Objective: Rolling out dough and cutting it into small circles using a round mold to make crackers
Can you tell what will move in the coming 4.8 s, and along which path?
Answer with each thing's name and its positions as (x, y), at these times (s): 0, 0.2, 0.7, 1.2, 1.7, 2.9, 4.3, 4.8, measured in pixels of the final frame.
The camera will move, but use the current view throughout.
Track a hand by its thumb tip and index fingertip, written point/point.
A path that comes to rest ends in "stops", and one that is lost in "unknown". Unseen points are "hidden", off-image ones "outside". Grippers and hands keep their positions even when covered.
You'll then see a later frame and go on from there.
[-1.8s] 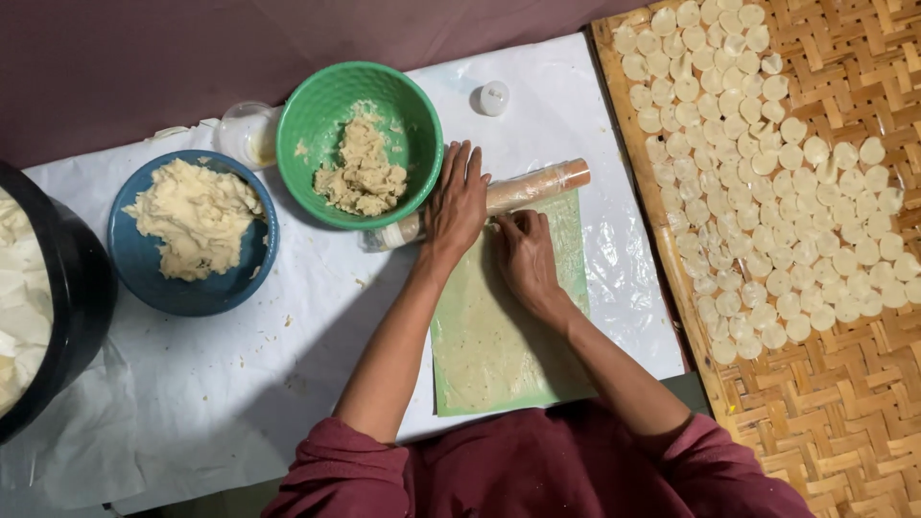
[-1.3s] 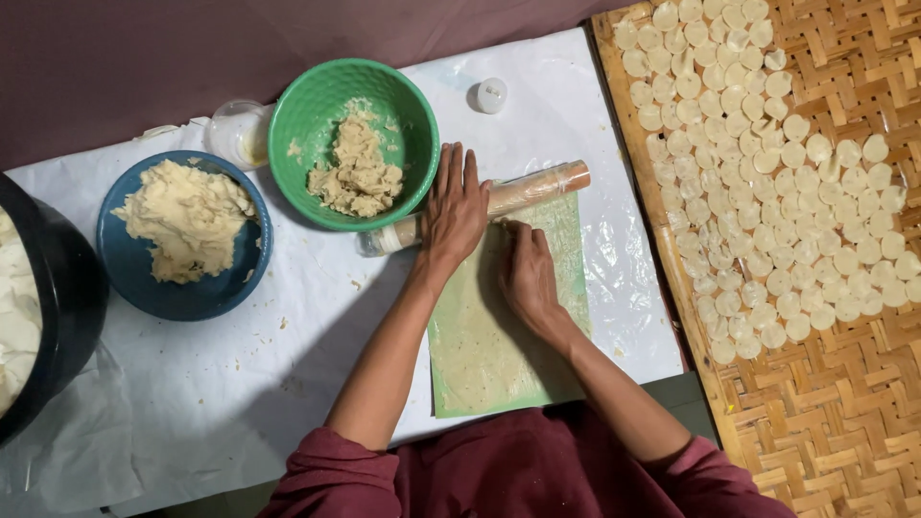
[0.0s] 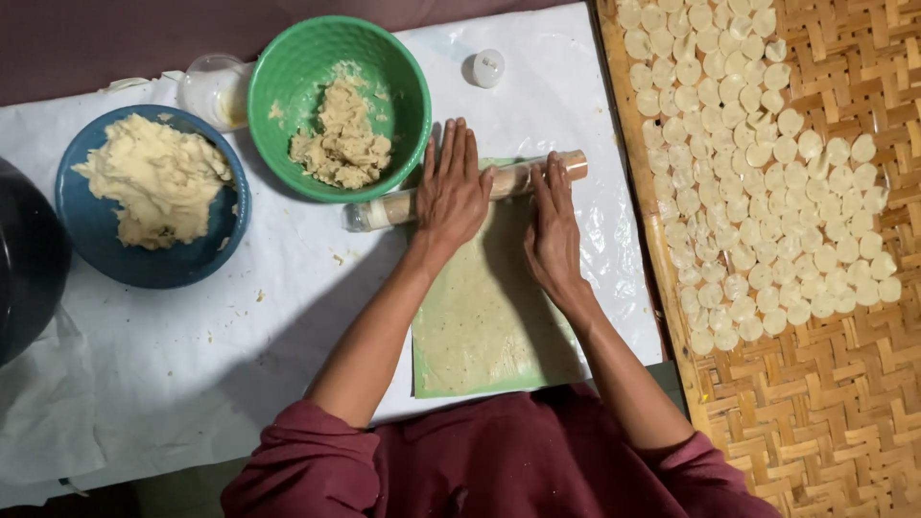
plastic-wrapped rolling pin: (468, 190) (478, 210) (479, 200) (488, 186) (483, 186) (482, 210) (468, 199) (471, 193)
left hand: (496, 177)/(472, 140) (502, 232)/(489, 194) (487, 221)/(490, 196) (490, 188)/(485, 185) (476, 171)/(482, 136) (479, 209)/(461, 171) (484, 208)/(458, 170) (487, 191)/(457, 152)
right hand: (537, 210)/(533, 168) (495, 182)/(489, 149) (383, 92)/(385, 92) (374, 84)/(378, 86) (497, 227)/(502, 213) (520, 226)/(516, 204) (482, 179)/(494, 137) (479, 158)/(489, 114)

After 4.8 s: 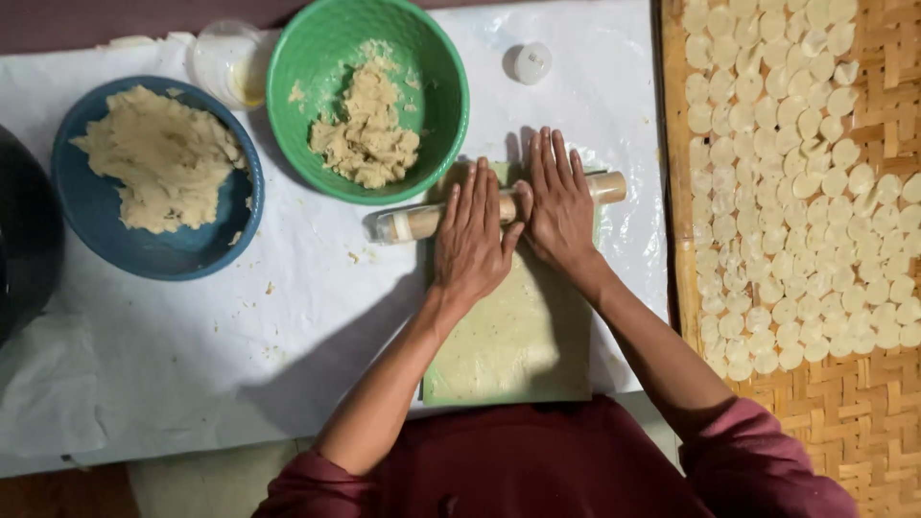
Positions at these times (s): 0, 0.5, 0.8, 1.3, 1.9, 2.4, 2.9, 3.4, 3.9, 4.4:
plastic-wrapped rolling pin: (499, 207) (504, 256) (530, 269) (391, 307) (340, 292) stops
green plastic sheet with flattened dough: (508, 283) (508, 283) (524, 294) (581, 257) (583, 233) (576, 235) (589, 249) (581, 265) stops
small white round mold: (532, 62) (532, 62) (532, 62) (532, 62) (547, 39) (548, 200) (472, 266) (471, 264) (505, 242) (479, 240)
left hand: (520, 214)/(492, 168) (525, 309)/(506, 258) (502, 300)/(506, 262) (407, 357)/(373, 352) (439, 233)/(427, 213) (442, 279)/(445, 275) (442, 286)/(444, 287) (442, 291)/(442, 296) stops
right hand: (515, 177)/(532, 129) (572, 306)/(603, 263) (604, 401)/(603, 401) (748, 294)/(716, 315) (548, 72)/(562, 18) (529, 203)/(557, 180) (459, 284)/(478, 264) (471, 283)/(478, 259) (488, 269)/(507, 237) (478, 260)/(484, 232)

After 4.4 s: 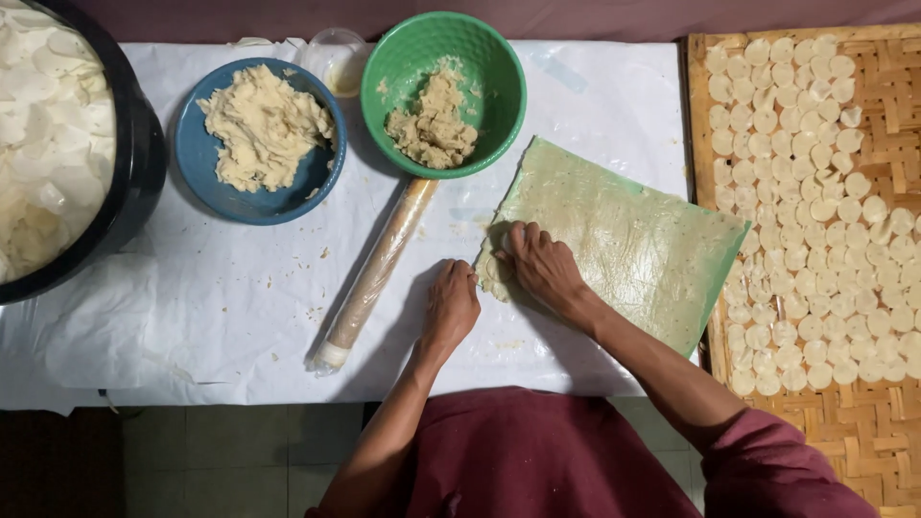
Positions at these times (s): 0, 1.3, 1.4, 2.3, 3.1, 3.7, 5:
small white round mold: (511, 240) (541, 198) (546, 186) (550, 158) (544, 242) (526, 278) (555, 231)
right hand: (513, 249)/(520, 225) (531, 205)/(552, 190) (536, 194)/(556, 180) (543, 163)/(562, 151) (536, 249)/(552, 231) (521, 293)/(533, 272) (544, 240)/(566, 229)

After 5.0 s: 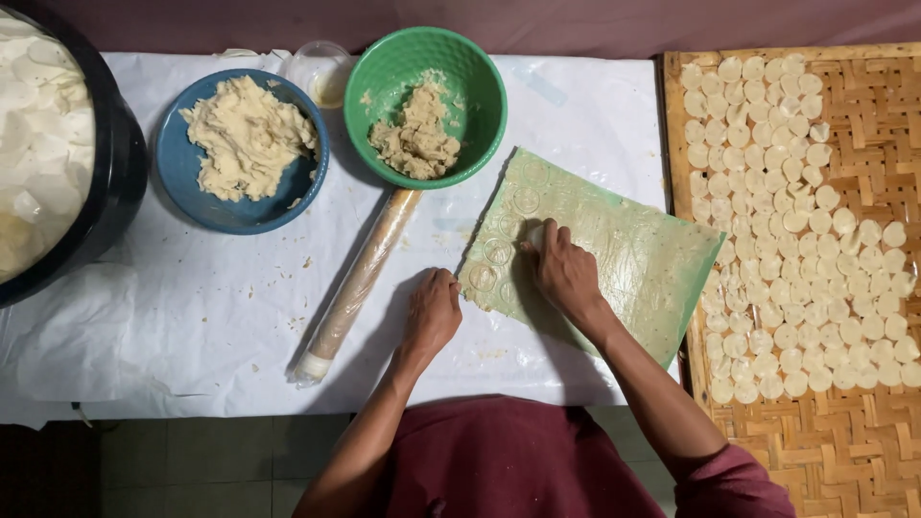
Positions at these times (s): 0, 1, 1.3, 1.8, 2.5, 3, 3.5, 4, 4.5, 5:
small white round mold: (538, 236) (550, 213) (549, 218) (558, 191) (542, 301) (535, 303) (553, 275) (552, 271) (563, 253) (569, 241)
right hand: (526, 245)/(547, 234) (542, 224)/(557, 210) (543, 226)/(557, 209) (556, 195)/(572, 184) (535, 307)/(551, 295) (539, 311)/(547, 295) (548, 281)/(563, 269) (549, 282)/(559, 270) (560, 260)/(572, 248) (570, 256)/(580, 239)

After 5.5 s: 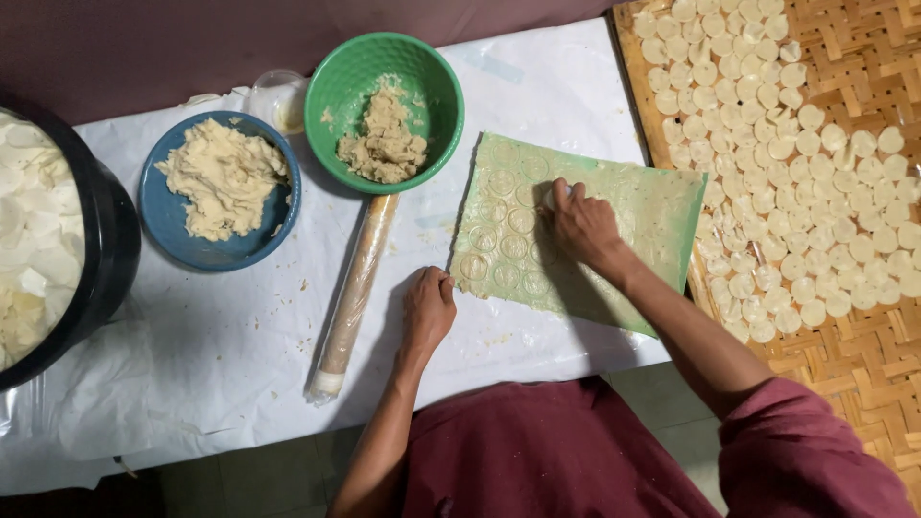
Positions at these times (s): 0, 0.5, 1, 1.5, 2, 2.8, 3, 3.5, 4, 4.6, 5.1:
green plastic sheet with flattened dough: (576, 233) (576, 233) (576, 233) (576, 233) (576, 233) (576, 233) (576, 233) (576, 233) (576, 233) (576, 233) (550, 238)
small white round mold: (554, 197) (559, 170) (578, 174) (544, 293) (549, 285) (566, 248) (565, 248) (567, 240) (575, 211) (582, 197) (604, 214)
left hand: (448, 283)/(448, 287) (449, 281)/(448, 285) (442, 273)/(442, 276) (430, 266)/(433, 268) (431, 267)/(432, 269) (429, 270)/(432, 273) (429, 269)/(432, 273) (430, 269)/(433, 273) (430, 271)/(433, 276) (432, 274)/(433, 278) (419, 240)/(423, 247)
right hand: (558, 211)/(562, 195) (556, 176)/(570, 167) (565, 178)/(584, 174) (550, 302)/(554, 281) (556, 294)/(558, 274) (558, 262)/(572, 245) (560, 254)/(573, 238) (564, 241)/(578, 230) (582, 228)/(581, 209) (585, 201)/(594, 189) (593, 216)/(610, 208)

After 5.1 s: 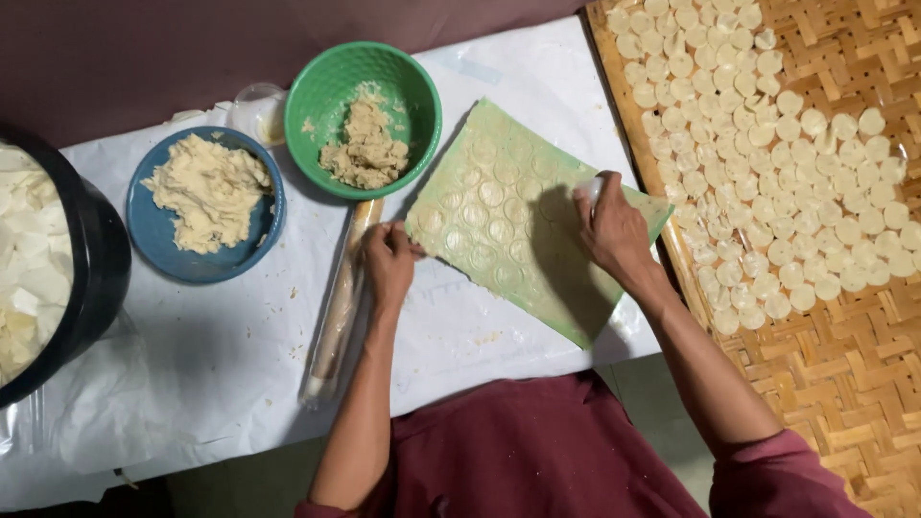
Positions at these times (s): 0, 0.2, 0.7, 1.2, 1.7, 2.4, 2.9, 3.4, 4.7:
green plastic sheet with flattened dough: (535, 220) (527, 202) stops
small white round mold: (589, 193) (561, 269) (623, 295) (563, 267) (525, 273) (540, 245) (541, 245) (557, 223) (596, 176)
left hand: (400, 228)/(405, 235) (419, 221)/(394, 216) (442, 261)/(436, 248) (391, 220)/(395, 216) (391, 214)/(398, 216) (392, 216)/(401, 221) (393, 216)/(401, 221) (391, 217)/(400, 221) (396, 223)/(403, 228)
right hand: (577, 196)/(596, 187) (555, 274)/(570, 259) (626, 292)/(634, 284) (553, 270)/(576, 251) (514, 278)/(532, 262) (526, 254)/(549, 239) (537, 257)/(553, 239) (550, 231)/(564, 210) (588, 186)/(606, 175)

